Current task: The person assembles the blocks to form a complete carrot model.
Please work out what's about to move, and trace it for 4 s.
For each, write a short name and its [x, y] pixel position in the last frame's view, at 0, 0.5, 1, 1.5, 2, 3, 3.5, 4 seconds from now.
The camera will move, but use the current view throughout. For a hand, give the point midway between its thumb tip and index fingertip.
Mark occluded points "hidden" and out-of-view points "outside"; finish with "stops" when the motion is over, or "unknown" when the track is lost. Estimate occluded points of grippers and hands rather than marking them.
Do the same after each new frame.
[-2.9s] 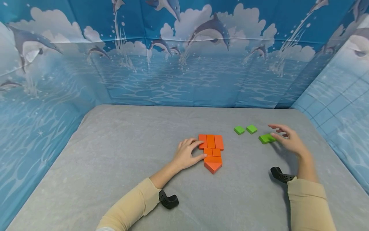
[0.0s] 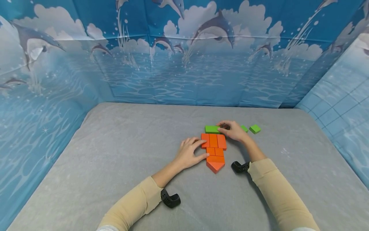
small green square block: [244, 129] [244, 129] [244, 129] [244, 129] [242, 129] [230, 123] [211, 122] [205, 123]
right hand: [223, 128] [222, 129] [222, 130] [238, 120] [250, 126] [237, 123] [218, 121] [212, 122]

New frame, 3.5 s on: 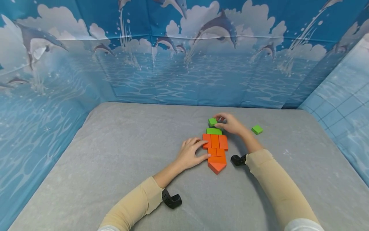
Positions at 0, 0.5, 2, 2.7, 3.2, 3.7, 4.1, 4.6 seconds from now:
small green square block: [213, 122] [207, 123] [204, 126] stops
small green square block: [257, 130] [257, 130] [257, 130] [257, 130] [257, 130] [257, 129] [255, 128] [230, 122]
right hand: [220, 121] [214, 123] [212, 122] [243, 119] [264, 126] [263, 128] [260, 127] [236, 122]

